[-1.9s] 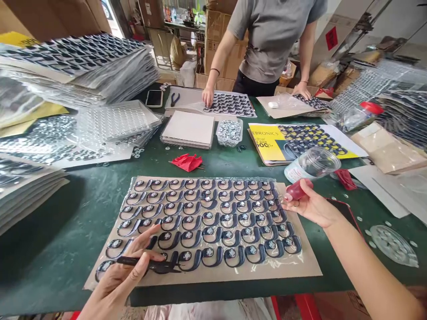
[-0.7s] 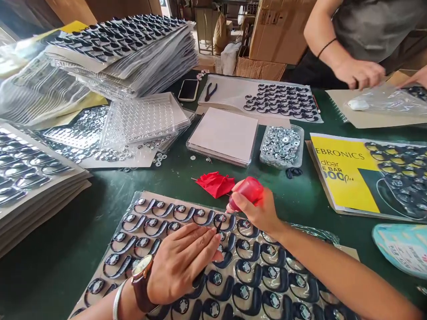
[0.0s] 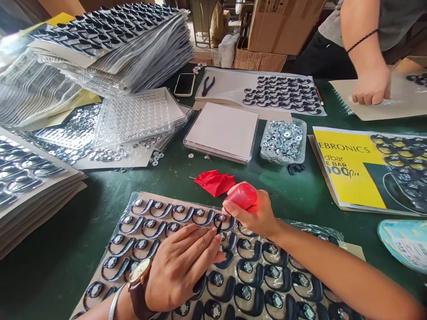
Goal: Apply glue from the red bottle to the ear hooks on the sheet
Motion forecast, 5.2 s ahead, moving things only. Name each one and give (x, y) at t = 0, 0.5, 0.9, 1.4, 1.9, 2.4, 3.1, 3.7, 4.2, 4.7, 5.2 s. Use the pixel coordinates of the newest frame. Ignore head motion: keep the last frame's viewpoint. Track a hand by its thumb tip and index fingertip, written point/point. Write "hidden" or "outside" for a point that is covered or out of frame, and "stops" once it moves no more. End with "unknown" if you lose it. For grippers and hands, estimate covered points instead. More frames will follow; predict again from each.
red glue bottle: (241, 197) (244, 196) (244, 195) (245, 195) (242, 201) (238, 198) (245, 214) (245, 214) (248, 215) stops
black tweezers: (218, 229) (219, 228) (219, 227) (194, 240) (194, 213) (213, 252) (217, 254) (217, 253) (217, 253) (217, 252) (213, 250)
left hand: (218, 256)/(226, 243) (217, 253)/(225, 242) (216, 250)/(223, 240) (209, 230)/(217, 229) (205, 212)/(210, 213) (206, 282)/(216, 266) (220, 289)/(223, 273) (218, 289)/(221, 271) (215, 289)/(221, 271) (213, 291)/(220, 271) (210, 268)/(221, 260)
right hand: (225, 204)/(229, 206) (227, 201)/(232, 205) (227, 199)/(234, 207) (229, 200)/(235, 210) (225, 208)/(231, 211) (224, 213)/(231, 216) (228, 224)/(231, 219) (227, 223)/(231, 220) (230, 225)/(232, 218) (229, 222)/(232, 219) (232, 221)/(236, 224)

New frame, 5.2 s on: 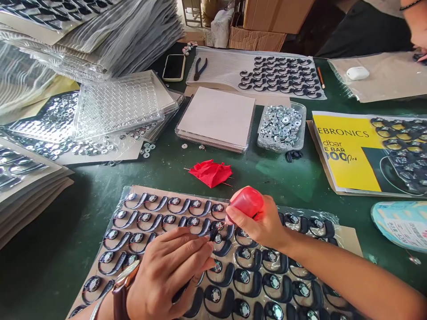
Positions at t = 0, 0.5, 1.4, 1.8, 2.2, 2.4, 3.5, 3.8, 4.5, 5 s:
red glue bottle: (246, 203) (242, 209) (243, 224) (240, 223) (241, 219) (241, 218) (245, 217) (244, 219) (278, 198) (269, 243)
black tweezers: (209, 242) (186, 247) (208, 261) (210, 259) (211, 258) (211, 256) (208, 254) (198, 254) (184, 256) outside
left hand: (206, 259)/(217, 251) (199, 239)/(209, 239) (203, 299)/(213, 278) (207, 300)/(215, 279) (207, 294)/(214, 277) (203, 293)/(214, 277) (200, 271)/(214, 264) (197, 259)/(210, 255) (196, 251)/(203, 254) outside
right hand: (228, 212)/(233, 214) (224, 220)/(229, 217) (223, 240)/(229, 225) (219, 242)/(226, 224) (221, 231)/(227, 227) (222, 230)/(227, 226) (226, 227)/(231, 224) (224, 229)/(230, 231) (266, 205)/(257, 202) (258, 240)/(252, 240)

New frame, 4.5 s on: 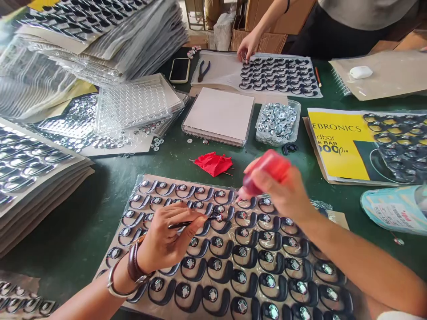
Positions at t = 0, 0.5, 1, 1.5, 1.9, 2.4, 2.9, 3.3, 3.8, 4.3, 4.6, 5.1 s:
red glue bottle: (266, 173) (260, 211) (243, 229) (243, 228) (244, 227) (248, 229) (242, 236) (241, 231) (258, 242) (240, 264) (242, 261) (246, 261)
black tweezers: (190, 223) (199, 278) (213, 265) (214, 265) (213, 264) (206, 270) (186, 256) (182, 257) outside (207, 304) stops
left hand: (200, 220)/(206, 223) (203, 286)/(215, 269) (209, 304)/(216, 282) (209, 300)/(217, 281) (209, 302)/(216, 281) (204, 290)/(217, 278) (198, 252)/(207, 255) (199, 255)/(204, 257) outside/(212, 311) outside/(212, 314) stops
right hand: (255, 178)/(250, 179) (250, 208)/(246, 211) (225, 242)/(229, 230) (225, 239)/(230, 234) (225, 236)/(230, 234) (230, 236)/(233, 236) (223, 250)/(228, 244) (224, 246)/(229, 241) (244, 244)/(246, 249) (218, 281)/(226, 266) (222, 272)/(228, 267) (225, 269)/(232, 268)

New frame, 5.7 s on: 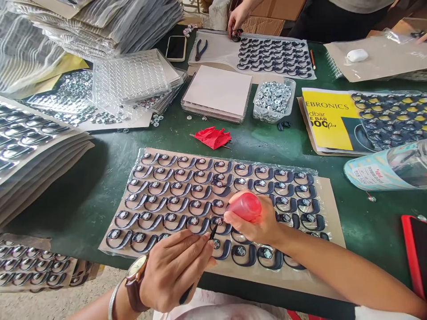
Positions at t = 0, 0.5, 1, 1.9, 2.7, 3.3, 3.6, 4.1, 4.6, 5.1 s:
red glue bottle: (244, 207) (242, 211) (239, 205) (239, 231) (243, 230) (244, 231) (244, 231) (250, 240) (280, 235) (337, 218)
black tweezers: (207, 244) (191, 247) (186, 238) (204, 277) (207, 274) (205, 276) (199, 281) (182, 288) (193, 306) (203, 307)
left hand: (209, 260)/(215, 248) (200, 241)/(212, 236) (199, 232)/(207, 234) (206, 304)/(208, 287) (210, 302)/(211, 290) (206, 302)/(210, 287) (201, 301)/(210, 287) (193, 277)/(206, 276) (205, 295)/(218, 289) (211, 299)/(225, 292)
right hand: (226, 214)/(231, 215) (223, 220)/(228, 219) (223, 219)/(228, 215) (220, 244)/(226, 238) (223, 239)/(228, 236) unknown

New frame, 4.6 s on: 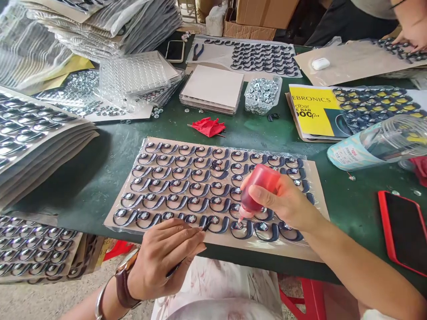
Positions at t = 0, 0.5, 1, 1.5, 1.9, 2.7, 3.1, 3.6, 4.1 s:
red glue bottle: (259, 188) (305, 173) (356, 189) (243, 184) (234, 197) (235, 194) stops
black tweezers: (187, 252) (196, 252) (183, 251) (205, 237) (211, 236) (211, 234) (210, 233) (209, 231) (201, 230)
cardboard sheet of black ear hooks: (218, 188) (218, 188) (199, 188) (195, 184) stops
left hand: (198, 246)/(209, 240) (203, 247)/(215, 242) (188, 249)/(197, 240) (203, 257)/(208, 243) (213, 262)/(214, 250) (213, 260)/(214, 250) (212, 259)/(213, 248) (209, 255)/(212, 244) (200, 241)/(210, 235)
right hand: (250, 191)/(244, 196) (308, 167)/(287, 175) (368, 172)/(351, 182) (232, 186)/(232, 193) (218, 211)/(222, 204) (219, 203)/(224, 203) (222, 202)/(225, 201) (222, 202)/(225, 203) (220, 205)/(225, 206)

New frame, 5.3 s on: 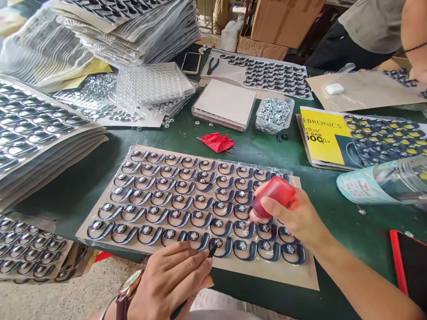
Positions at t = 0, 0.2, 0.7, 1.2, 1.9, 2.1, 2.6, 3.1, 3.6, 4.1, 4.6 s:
red glue bottle: (272, 196) (249, 195) (238, 207) (245, 204) (243, 203) (244, 203) (241, 208) (248, 207) (270, 178) (240, 184) (238, 185)
black tweezers: (208, 256) (211, 241) (214, 238) (215, 237) (215, 236) (214, 236) (200, 237) (195, 236) (206, 238) (217, 213) (218, 212)
left hand: (204, 277)/(215, 264) (212, 264)/(217, 249) (217, 266)/(220, 253) (216, 265)/(219, 252) (217, 265)/(219, 251) (213, 261)/(218, 248) (204, 237)/(215, 233) (204, 233)/(214, 233) (210, 244)/(221, 237) (218, 234)/(222, 221) (219, 234)/(223, 222)
right hand: (261, 201)/(257, 201) (235, 204)/(235, 198) (221, 223)/(227, 213) (227, 212)/(233, 209) (226, 213)/(231, 210) (228, 212)/(232, 211) (225, 219)/(229, 215) (231, 221)/(234, 211) (261, 180)/(257, 186) (224, 194)/(229, 191) (223, 192)/(228, 190)

